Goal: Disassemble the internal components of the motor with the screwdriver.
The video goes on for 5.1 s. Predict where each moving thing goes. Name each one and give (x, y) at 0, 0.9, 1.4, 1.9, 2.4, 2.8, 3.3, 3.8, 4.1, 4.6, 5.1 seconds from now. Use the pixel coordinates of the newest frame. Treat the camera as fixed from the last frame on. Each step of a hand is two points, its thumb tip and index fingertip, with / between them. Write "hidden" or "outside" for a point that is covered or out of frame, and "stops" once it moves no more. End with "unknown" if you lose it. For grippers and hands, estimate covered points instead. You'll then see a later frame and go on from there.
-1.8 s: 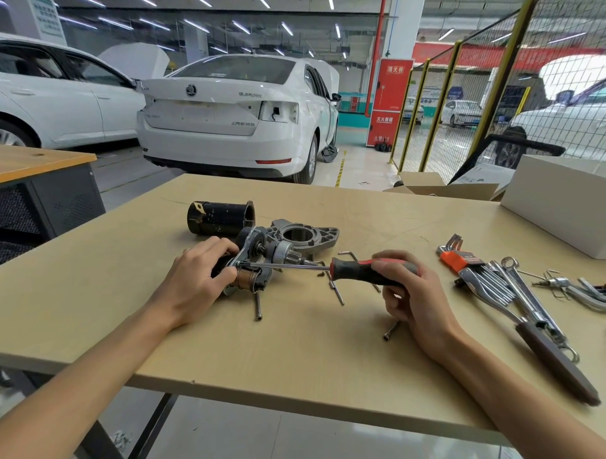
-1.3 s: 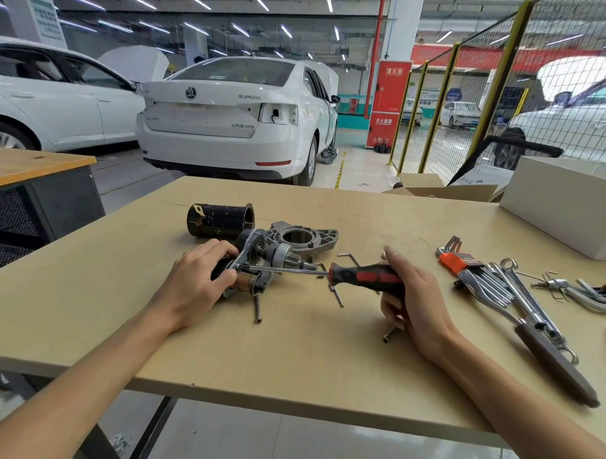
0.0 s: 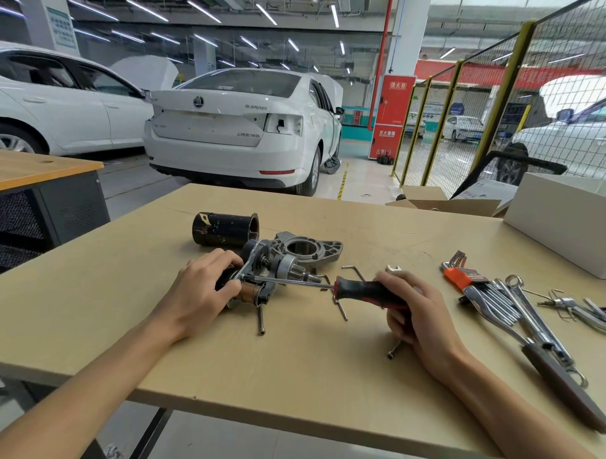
red and black screwdriver: (343, 289) (344, 288) (344, 287) (342, 293) (342, 297) (341, 303) (343, 295) (343, 293) (342, 295) stops
right hand: (372, 276)/(373, 289) (373, 281)/(373, 284) (375, 285)/(371, 280) (386, 271)/(377, 301) (378, 290)/(380, 300) (377, 285)/(377, 309) (372, 298)/(377, 295) (369, 289)/(376, 294) (375, 295)/(376, 291) (372, 291)/(370, 295) (382, 278)/(369, 301)

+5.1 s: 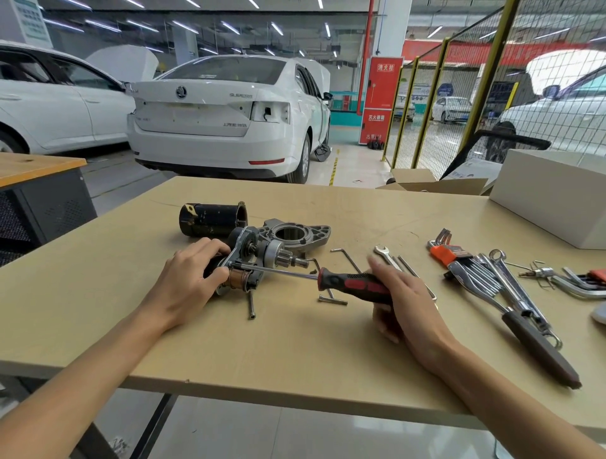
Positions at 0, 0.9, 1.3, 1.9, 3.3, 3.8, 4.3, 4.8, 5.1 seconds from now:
right hand: (366, 256)/(356, 280) (366, 260)/(350, 287) (363, 263)/(353, 286) (355, 269)/(350, 285) (362, 266)/(352, 288) (352, 283)/(350, 277) (356, 282)/(351, 279) (363, 263)/(350, 286) (354, 285)/(353, 276)

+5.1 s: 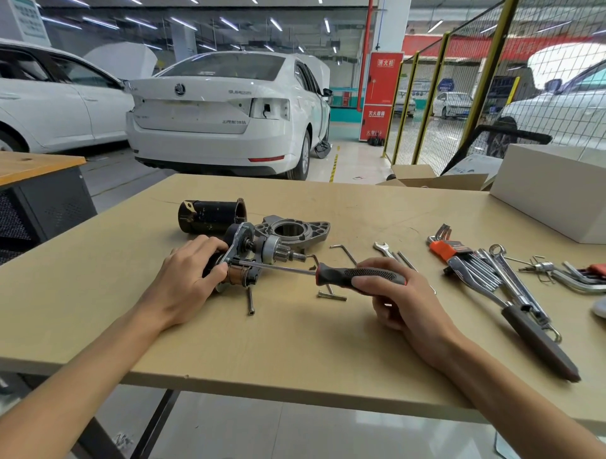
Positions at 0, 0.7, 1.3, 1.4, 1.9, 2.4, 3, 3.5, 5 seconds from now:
right hand: (354, 281)/(352, 272) (375, 250)/(347, 274) (352, 281)/(347, 276) (351, 285)/(348, 269) (356, 270)/(342, 273) (370, 253)/(348, 265) (351, 287)/(345, 273) (367, 252)/(345, 275) (361, 257)/(350, 273)

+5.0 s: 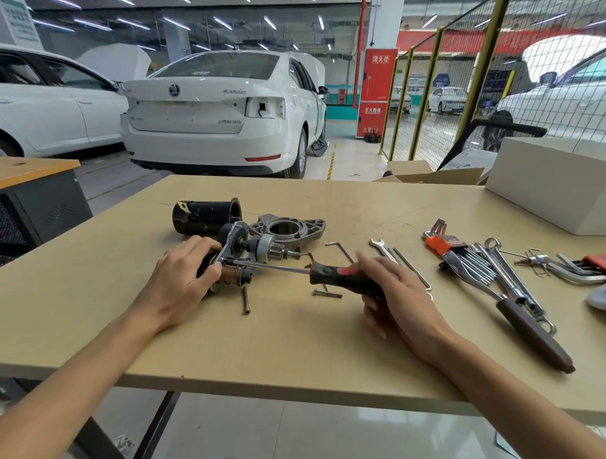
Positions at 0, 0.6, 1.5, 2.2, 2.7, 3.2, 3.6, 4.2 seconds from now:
red and black screwdriver: (320, 274) (319, 276) (318, 280) (349, 269) (358, 264) (330, 265) stops
starter motor gear assembly: (251, 246) (251, 246) (252, 246) (258, 251) (250, 247) (236, 238) (235, 244) (247, 250)
left hand: (221, 259)/(225, 249) (221, 259)/(225, 248) (221, 259)/(223, 246) (232, 260)/(227, 245) (226, 253)/(226, 252) (228, 249)/(225, 252) (238, 250)/(227, 252) (203, 242)/(223, 254)
right hand: (354, 253)/(345, 270) (359, 259)/(347, 282) (344, 273)/(340, 283) (375, 267)/(378, 268) (371, 285)/(389, 270) (231, 253)/(247, 265) (244, 248)/(246, 248) (282, 259)/(281, 268)

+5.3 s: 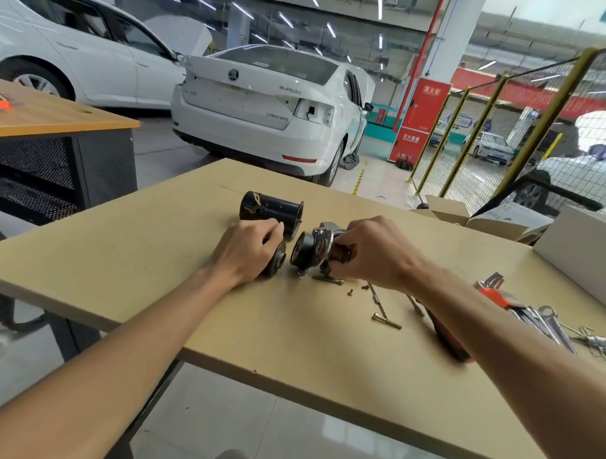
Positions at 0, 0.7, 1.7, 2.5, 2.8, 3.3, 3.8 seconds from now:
starter motor gear assembly: (319, 247) (312, 249) (312, 240) (305, 249) (322, 250) (325, 255) (328, 254)
black solenoid cap: (275, 259) hidden hidden hidden (256, 238) stops
copper-colored plunger with fork lever: (341, 253) (325, 254) (314, 244) (316, 238) (333, 235) (335, 241) (351, 262)
left hand: (282, 223)/(274, 246) (309, 231)/(300, 240) (307, 224)/(293, 241) (308, 215)/(302, 229) (325, 225)/(336, 212) (326, 223)/(334, 218) (318, 223)/(331, 214)
right hand: (330, 257)/(337, 254) (311, 261)/(327, 255) (312, 247)/(317, 240) (303, 241)/(311, 232) (323, 241)/(328, 231) (335, 256)/(335, 232) (345, 264)/(346, 251)

